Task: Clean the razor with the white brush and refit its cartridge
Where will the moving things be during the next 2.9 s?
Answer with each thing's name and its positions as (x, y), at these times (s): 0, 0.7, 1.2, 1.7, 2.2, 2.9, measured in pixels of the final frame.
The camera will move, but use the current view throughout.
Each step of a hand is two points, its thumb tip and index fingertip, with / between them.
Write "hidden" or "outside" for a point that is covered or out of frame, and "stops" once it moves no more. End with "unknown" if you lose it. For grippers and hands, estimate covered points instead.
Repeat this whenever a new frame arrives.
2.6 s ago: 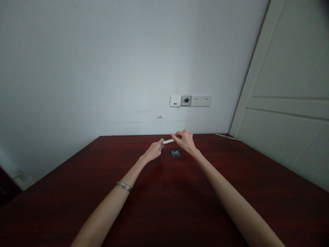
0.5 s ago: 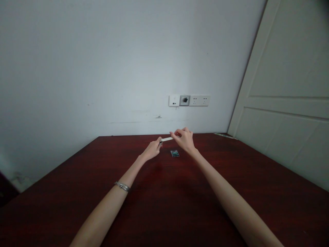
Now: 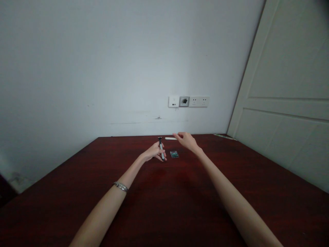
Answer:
right hand: (173, 134)/(177, 141) (173, 134)/(178, 140) (173, 133)/(177, 140) (171, 134)/(176, 140) (171, 134)/(176, 140) (172, 140)/(170, 140)

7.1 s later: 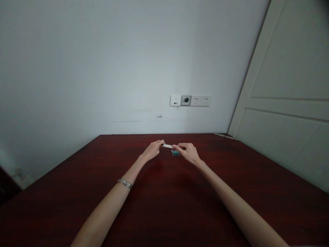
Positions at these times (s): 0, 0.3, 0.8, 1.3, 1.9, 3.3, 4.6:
white brush: (175, 148) (178, 147) (178, 146) (173, 149) (177, 147) (173, 135) (177, 135)
right hand: (174, 146)/(176, 151) (176, 146)/(179, 151) (175, 145)/(178, 151) (173, 147)/(176, 152) (174, 146)/(177, 152) (169, 134)/(173, 138) (172, 133)/(175, 136)

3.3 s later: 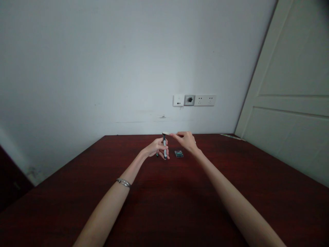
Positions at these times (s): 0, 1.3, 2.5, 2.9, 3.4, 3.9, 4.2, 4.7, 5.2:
white brush: (176, 136) (180, 135) (182, 134) (177, 148) (175, 151) (175, 153) (174, 150) (173, 153) (175, 154)
right hand: (172, 134)/(175, 139) (174, 133)/(178, 137) (180, 134)/(178, 138) (175, 146)/(172, 148) (173, 147)/(171, 150) (173, 149)/(170, 151) (172, 148)/(169, 150) (170, 149)/(168, 151) (173, 150)/(170, 152)

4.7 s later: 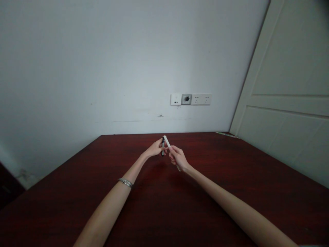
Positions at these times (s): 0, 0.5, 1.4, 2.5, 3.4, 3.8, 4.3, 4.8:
white brush: (171, 151) (173, 152) (179, 149) (171, 160) stops
left hand: (169, 148)/(167, 144) (167, 148)/(166, 144) (163, 143)/(162, 140) (164, 145)/(163, 141) (164, 146)/(163, 143) stops
right hand: (169, 147)/(167, 150) (172, 148)/(169, 150) (176, 147)/(174, 143) (170, 160)/(170, 160) (179, 150)/(177, 150) stops

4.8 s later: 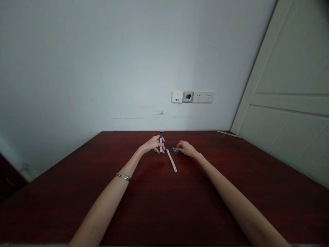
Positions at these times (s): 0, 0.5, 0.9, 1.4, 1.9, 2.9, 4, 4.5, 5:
silver and black razor handle: (161, 142) (161, 142) (162, 140) (162, 139) (163, 140) (160, 138) (164, 142) (166, 146) (166, 147)
razor cartridge: (176, 148) (176, 144) (172, 140) (168, 140) (169, 142) (167, 139) (168, 132) (167, 136) (166, 136)
left hand: (165, 145)/(164, 142) (165, 145)/(164, 142) (166, 142)/(164, 140) (167, 141)/(165, 138) (168, 141)/(167, 140) (165, 139)/(164, 140) (170, 144)/(167, 142) (170, 147)/(165, 149) (170, 149)/(166, 149)
right hand: (178, 149)/(177, 150) (177, 144)/(177, 144) (172, 140)/(172, 140) (168, 140)/(167, 142) (169, 141)/(169, 143) (169, 141)/(167, 138) (170, 134)/(170, 133) (170, 138)/(170, 135) (170, 138)/(169, 136)

